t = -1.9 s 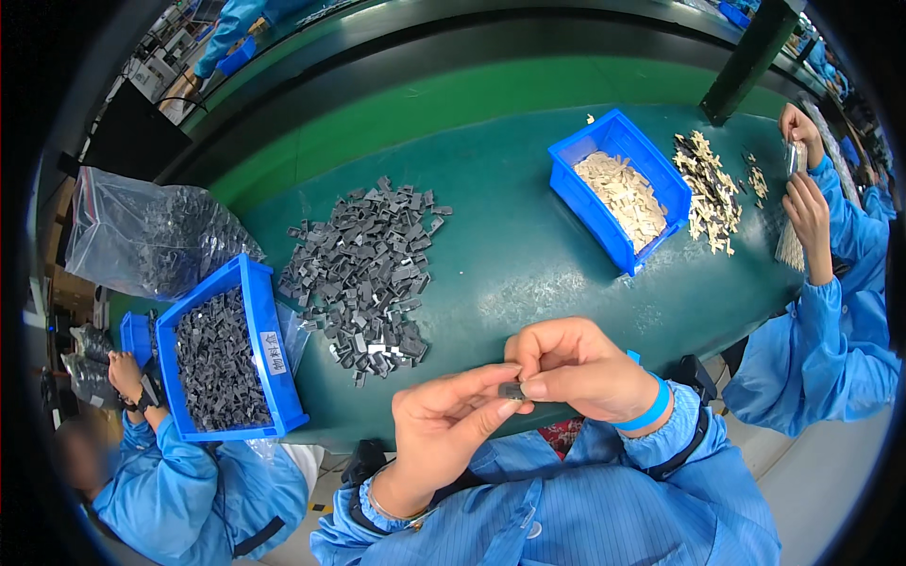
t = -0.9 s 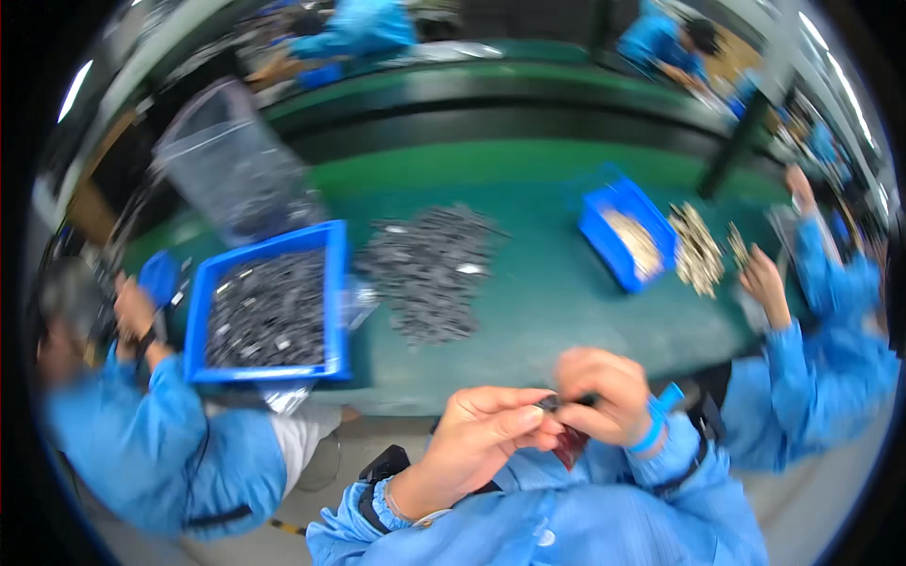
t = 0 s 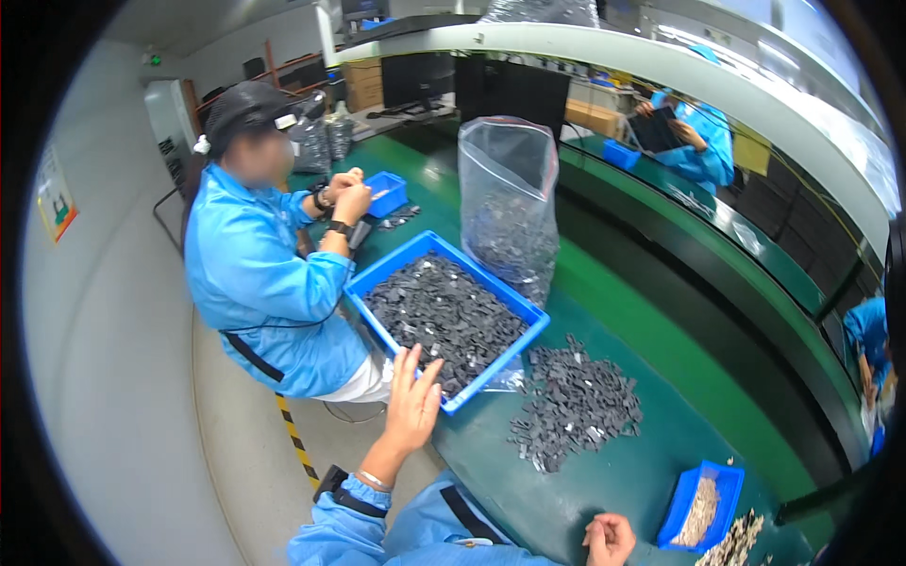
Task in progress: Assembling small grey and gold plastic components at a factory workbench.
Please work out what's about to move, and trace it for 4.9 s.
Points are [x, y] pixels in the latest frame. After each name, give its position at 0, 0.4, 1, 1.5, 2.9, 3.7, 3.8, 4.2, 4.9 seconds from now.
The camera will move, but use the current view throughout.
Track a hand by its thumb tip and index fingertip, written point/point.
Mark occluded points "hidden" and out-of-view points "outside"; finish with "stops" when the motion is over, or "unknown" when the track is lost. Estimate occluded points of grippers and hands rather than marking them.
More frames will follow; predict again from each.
handful of gold and black strips: hidden hidden [342, 244] [342, 244] [342, 244] [352, 230] [352, 230] [355, 232] [326, 223]
left hand: [441, 389]/[438, 364] [439, 400]/[436, 367] [375, 268]/[380, 246] [362, 278]/[376, 269] [360, 251]/[331, 232] [365, 231]/[351, 228] [362, 229]/[350, 230] [359, 218]/[351, 225] [321, 212]/[331, 222]
right hand: [594, 526]/[595, 520] [604, 525]/[599, 518] [594, 528]/[594, 519] [601, 536]/[596, 529] [594, 542]/[596, 534] [588, 548]/[594, 536] unknown

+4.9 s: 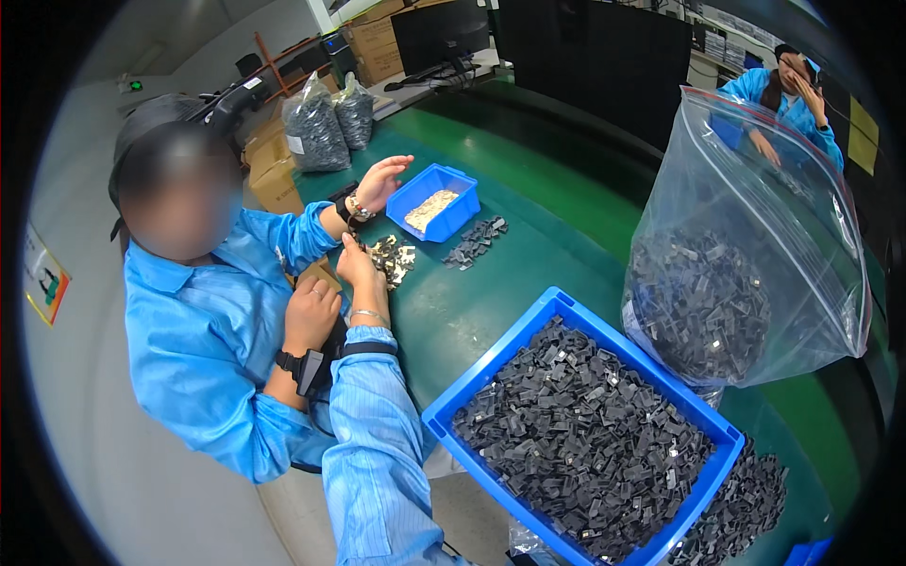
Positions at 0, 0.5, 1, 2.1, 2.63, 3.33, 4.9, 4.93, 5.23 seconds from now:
handful of gold and black strips: [354, 243] [377, 256] outside outside outside stops
left hand: [343, 231]/[361, 243] [352, 227]/[367, 246] [627, 501]/outside [780, 553]/[769, 557] outside/[792, 539] outside/[782, 552] [750, 515]/[774, 470] [751, 514]/[773, 469] [769, 497]/[769, 465]
right hand: outside outside outside outside outside outside [782, 474]/[769, 461] stops

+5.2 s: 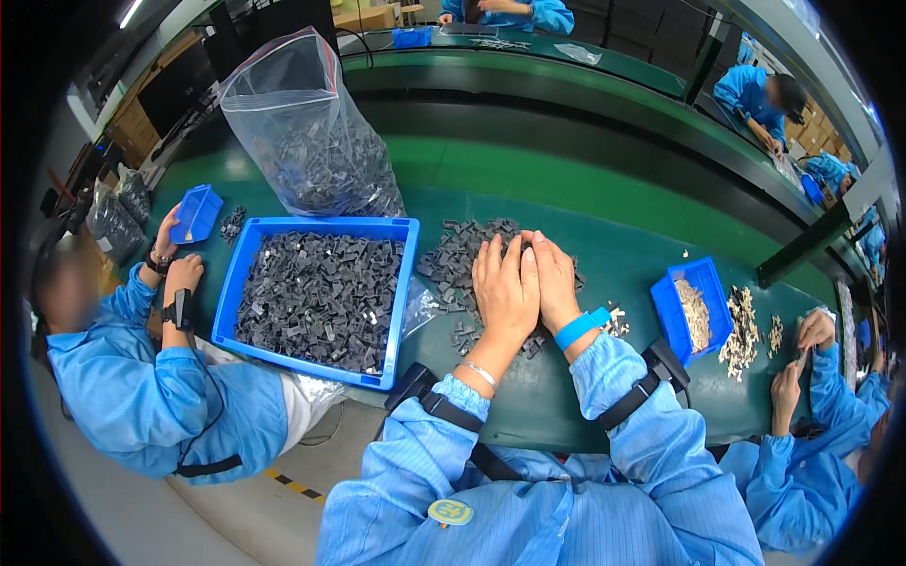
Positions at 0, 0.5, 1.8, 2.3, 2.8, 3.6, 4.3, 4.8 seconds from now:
handful of grey plastic parts: [527, 260] [518, 257] [224, 268] [218, 221] [241, 231] [229, 235] stops
left hand: [531, 257]/[514, 236] [522, 240]/[515, 230] [202, 257]/[196, 246] [201, 210]/[202, 207] [222, 215]/[228, 212] [232, 217]/[235, 224] [368, 406]/[350, 319] [489, 248]/[435, 205]
right hand: [536, 236]/[520, 237] [532, 232]/[520, 226] [205, 237]/[197, 233] [205, 201]/[202, 202] [231, 209]/[230, 211] [200, 164]/[212, 181] unknown

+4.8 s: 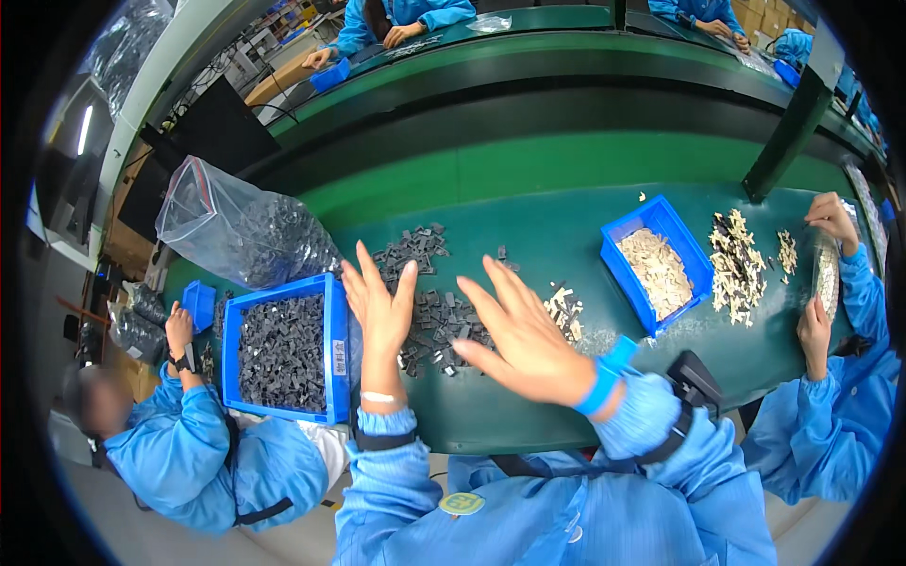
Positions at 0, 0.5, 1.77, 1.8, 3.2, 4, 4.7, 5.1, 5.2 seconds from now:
gold and black adhesive strip: hidden hidden hidden hidden hidden hidden [577, 320] [559, 383] [559, 382]
left hand: [415, 268]/[358, 245] [442, 289]/[426, 258] [498, 379]/[443, 308] [499, 387]/[446, 316] [489, 379]/[509, 365] [489, 406]/[494, 391] [547, 379]/[552, 349] [558, 396]/[565, 372] [557, 395]/[565, 380]
right hand: [468, 345]/[477, 280] [441, 274]/[440, 241] [540, 328]/[535, 308] [569, 368]/[567, 353] [579, 343]/[581, 323] [577, 334]/[579, 329] [590, 333]/[585, 319] [577, 384]/[577, 369] [572, 392]/[573, 375]

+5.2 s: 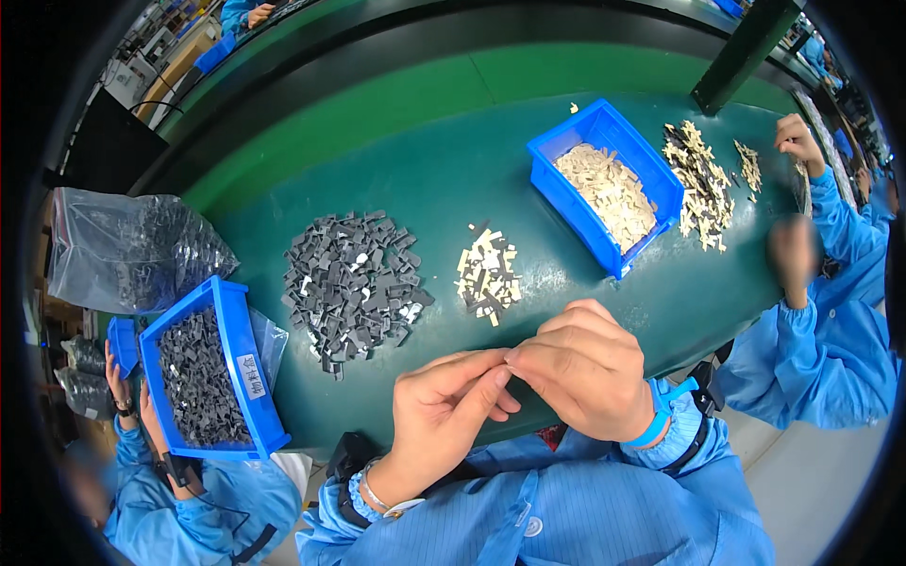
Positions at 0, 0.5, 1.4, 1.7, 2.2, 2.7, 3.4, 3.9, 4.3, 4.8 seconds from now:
gold and black adhesive strip: [505, 361] [502, 365] [505, 388] [511, 375] [502, 367] [499, 370] [493, 359] [431, 382] [492, 400] [506, 397]
left hand: [506, 377]/[513, 353] [504, 386]/[510, 368] [493, 403]/[507, 397] [496, 390]/[510, 384] [496, 388]/[510, 376] [487, 387]/[489, 364] [471, 382]/[475, 363] [427, 405]/[442, 400] [468, 436]/[490, 422] [480, 410]/[489, 396]
right hand: [525, 372]/[523, 351] [529, 383]/[522, 360] [647, 213]/[652, 202] [654, 225]/[660, 218] [518, 384]/[517, 362] [519, 379]/[521, 365] [554, 348]/[556, 343] [664, 202]/[667, 191] [519, 389]/[514, 376] [521, 394]/[529, 384]

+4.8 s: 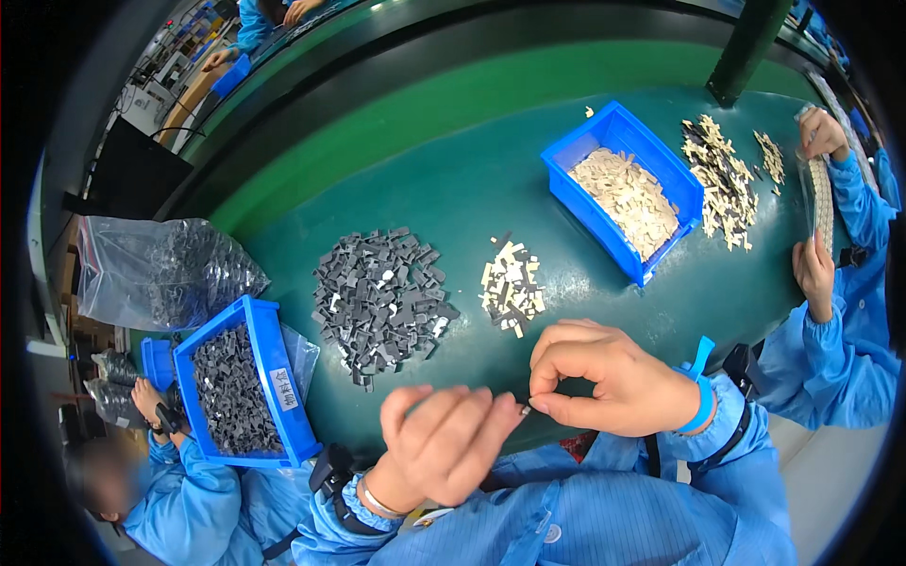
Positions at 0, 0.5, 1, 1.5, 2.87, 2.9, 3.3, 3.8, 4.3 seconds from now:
gold and black adhesive strip: [525, 408] [531, 326] hidden hidden [531, 385] [532, 385] [528, 381] stops
left hand: [501, 421]/[508, 407] [443, 334]/[430, 307] [430, 351]/[419, 323] [453, 404]/[484, 379] [506, 413]/[510, 377] stops
right hand: [539, 405]/[548, 395] [543, 337]/[554, 325] [525, 340]/[536, 323] [522, 427]/[514, 402] [537, 401]/[537, 395] [537, 400]/[538, 394] [535, 401]/[537, 390] stops

